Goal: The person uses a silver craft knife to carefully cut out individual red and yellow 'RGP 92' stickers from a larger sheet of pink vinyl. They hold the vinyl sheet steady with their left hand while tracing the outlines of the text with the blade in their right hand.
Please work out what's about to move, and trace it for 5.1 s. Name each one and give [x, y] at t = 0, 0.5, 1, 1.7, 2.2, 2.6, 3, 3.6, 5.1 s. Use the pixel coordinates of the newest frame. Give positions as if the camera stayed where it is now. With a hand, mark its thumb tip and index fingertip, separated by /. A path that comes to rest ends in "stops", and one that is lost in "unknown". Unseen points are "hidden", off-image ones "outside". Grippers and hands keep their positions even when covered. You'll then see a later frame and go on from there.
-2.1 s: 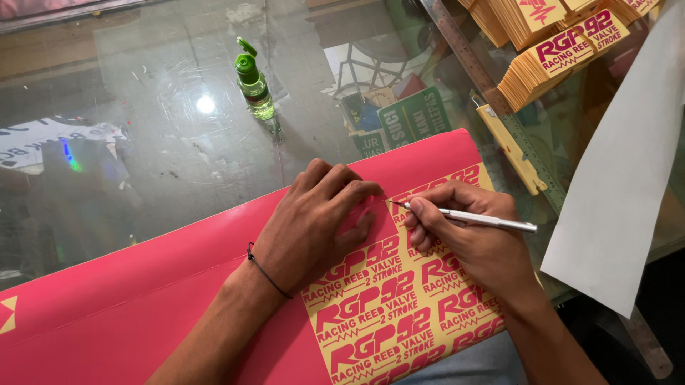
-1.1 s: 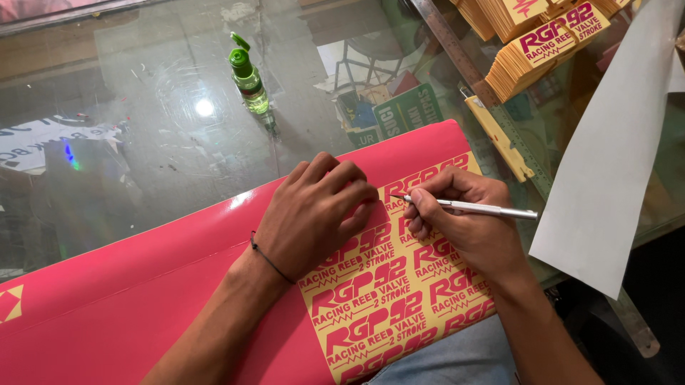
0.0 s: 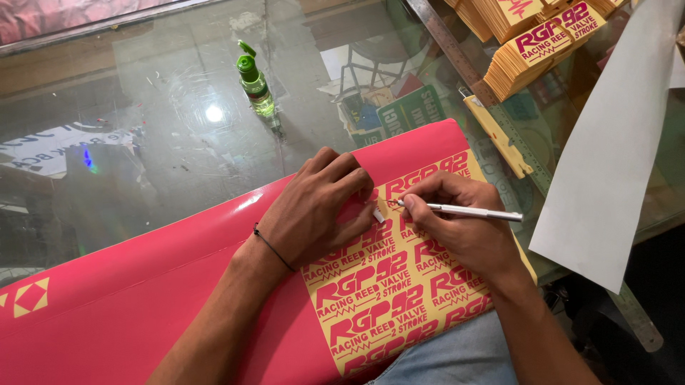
silver craft knife: [457, 210] [446, 226] [450, 232] [456, 231] [448, 225] [443, 219] [440, 215] stops
left hand: [378, 204]/[364, 195] [366, 208]/[362, 200] stops
right hand: [406, 199]/[407, 210] [393, 213]/[392, 212] [399, 223]/[402, 232] [403, 220]/[411, 229] [396, 209]/[399, 212] [396, 206]/[393, 206] [394, 204]/[390, 203] [394, 201]/[391, 207] [393, 202]/[388, 201]

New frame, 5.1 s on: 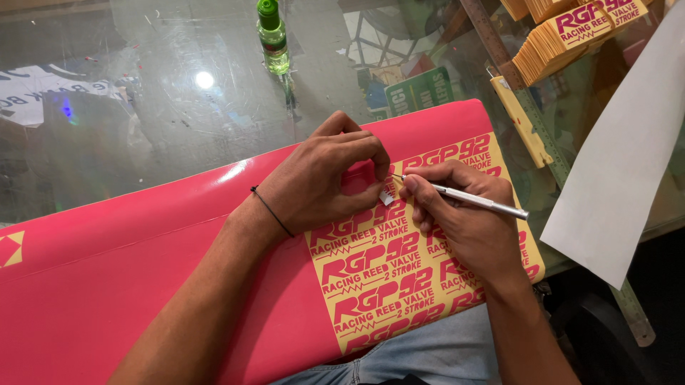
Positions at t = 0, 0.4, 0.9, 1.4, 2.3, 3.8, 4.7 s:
silver craft knife: [460, 196] [461, 204] [460, 201] [454, 200] [467, 206] [458, 209] [457, 212]
thin pink and white vinyl scrap strip: [386, 197] [386, 198] [385, 197] [384, 197] [374, 197] [368, 201] [364, 197]
left hand: [385, 187]/[382, 178] [381, 187]/[375, 180] [382, 191]/[374, 181] [378, 190]/[370, 184] [367, 189]/[360, 181] [362, 195]/[363, 195] [360, 204]/[357, 198]
right hand: [412, 179]/[406, 178] [409, 191]/[406, 189] [407, 188]/[403, 176] [401, 191]/[398, 177] [410, 192]/[411, 199] [402, 197]/[403, 201] [400, 203]/[402, 205]

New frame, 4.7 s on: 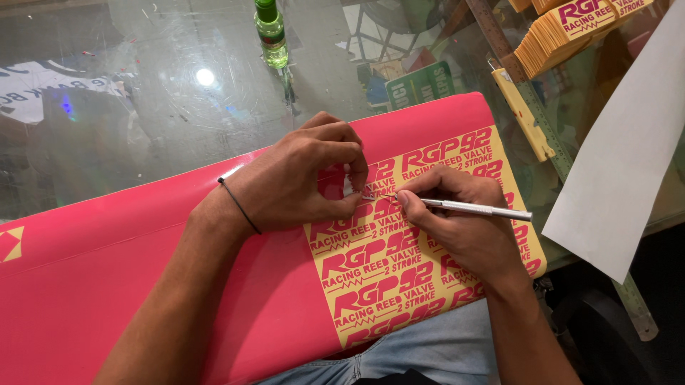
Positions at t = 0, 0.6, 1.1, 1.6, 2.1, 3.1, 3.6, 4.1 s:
silver craft knife: [458, 206] [461, 206] [449, 217] [449, 217] [446, 208] [442, 204] [448, 216] [442, 220]
thin pink and white vinyl scrap strip: [364, 191] [359, 190] [354, 192] [348, 196] [349, 194] [349, 193] [346, 196] [348, 190]
left hand: [360, 199]/[357, 192] [351, 194]/[354, 189] [341, 195]/[343, 194] [338, 199]/[330, 201] [333, 197]/[335, 195] [335, 196]/[335, 195] [339, 191]/[329, 197] [343, 166]/[339, 170]
right hand: [401, 198]/[402, 200] [406, 193]/[404, 194] [394, 198]/[393, 199] [395, 197]/[394, 203] [397, 186]/[389, 185] [393, 190]/[384, 180] [392, 199]/[388, 197] [385, 206]/[383, 201]

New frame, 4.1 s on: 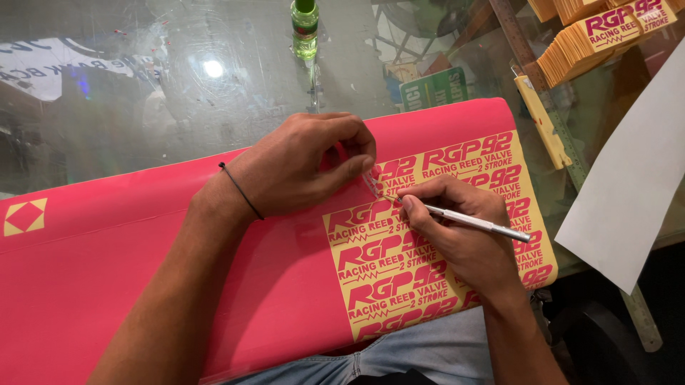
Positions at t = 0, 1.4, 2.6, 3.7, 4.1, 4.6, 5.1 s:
silver craft knife: [460, 218] [456, 220] [435, 213] [430, 210] stops
thin pink and white vinyl scrap strip: [371, 183] [354, 175] [341, 175] [335, 191] stops
left hand: [369, 158]/[364, 162] [346, 170]/[344, 154] [331, 170]/[334, 154] [327, 193]/[311, 182] [325, 193]/[308, 182] stops
right hand: [404, 202]/[402, 197] [406, 204]/[398, 188] [387, 194]/[386, 193] [383, 194]/[376, 193] [383, 194]/[373, 186] stops

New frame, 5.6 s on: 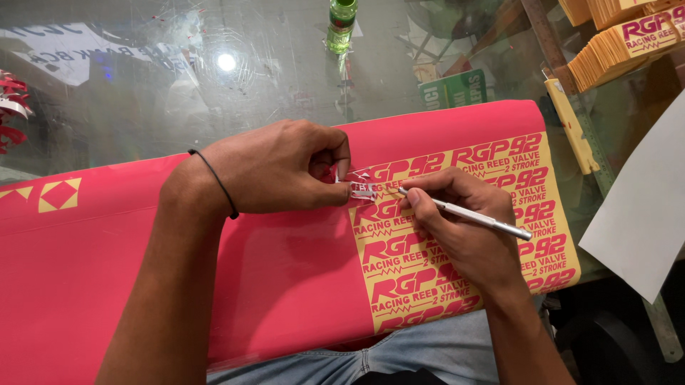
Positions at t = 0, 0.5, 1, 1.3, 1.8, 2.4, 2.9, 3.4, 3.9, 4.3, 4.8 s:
silver craft knife: [459, 211] [452, 211] [449, 212] [449, 211] [451, 212] [444, 215] [443, 215] [438, 217] [437, 217] [430, 218] [430, 218]
thin pink and white vinyl scrap strip: [359, 186] [352, 185] [350, 188] [348, 188] [343, 190] [338, 190] [334, 189] [329, 190] [321, 185] [318, 180] [296, 167]
left hand: [345, 193]/[329, 190] [339, 187]/[333, 176] [331, 188]/[316, 184] [332, 187]/[313, 186] [323, 186]/[308, 191] [313, 185]/[304, 186] [308, 183]/[303, 195] [299, 185]/[284, 196] [286, 174]/[281, 175] [276, 163]/[292, 183] [268, 123]/[279, 154]
right hand: [409, 194]/[404, 185] [403, 197]/[399, 185] [400, 198]/[397, 189] [399, 197]/[396, 186] [403, 199]/[403, 186] [399, 206]/[398, 194] [398, 208]/[397, 194] [395, 212]/[392, 196] [394, 211]/[391, 197] [390, 217]/[386, 196] [391, 217]/[387, 198]

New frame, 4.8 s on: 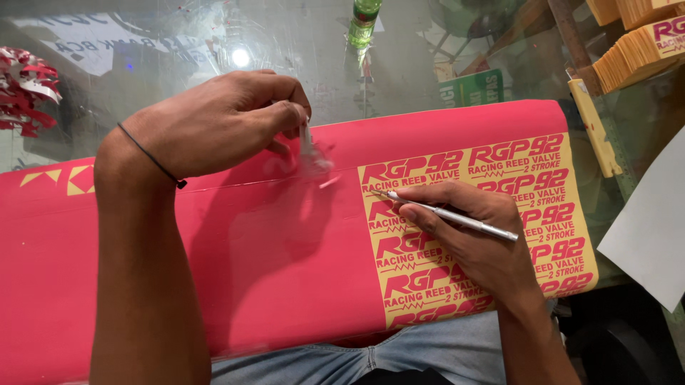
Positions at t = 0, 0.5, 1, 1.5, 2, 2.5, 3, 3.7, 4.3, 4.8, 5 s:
silver craft knife: [445, 214] [448, 211] [450, 216] [437, 200] [480, 189] [512, 174] [558, 96] [375, 96] [412, 102] [377, 160] [527, 129]
thin pink and white vinyl scrap strip: [312, 158] [142, 1] outside outside hidden hidden hidden hidden hidden hidden hidden
left hand: [287, 113]/[296, 146] outside outside outside outside outside [329, 261]/[309, 219] [327, 261]/[311, 221] [327, 261]/[311, 221] [329, 258]/[312, 215] [327, 261]/[307, 208]
right hand: [406, 212]/[401, 194] [409, 209]/[400, 191] [405, 205]/[400, 200] [405, 198]/[401, 185] [440, 172]/[434, 171] [484, 152]/[468, 149] [510, 47]/[489, 50] [348, 80]/[359, 71] [383, 99]/[398, 83] [334, 120]/[346, 125] [493, 89]/[473, 65]

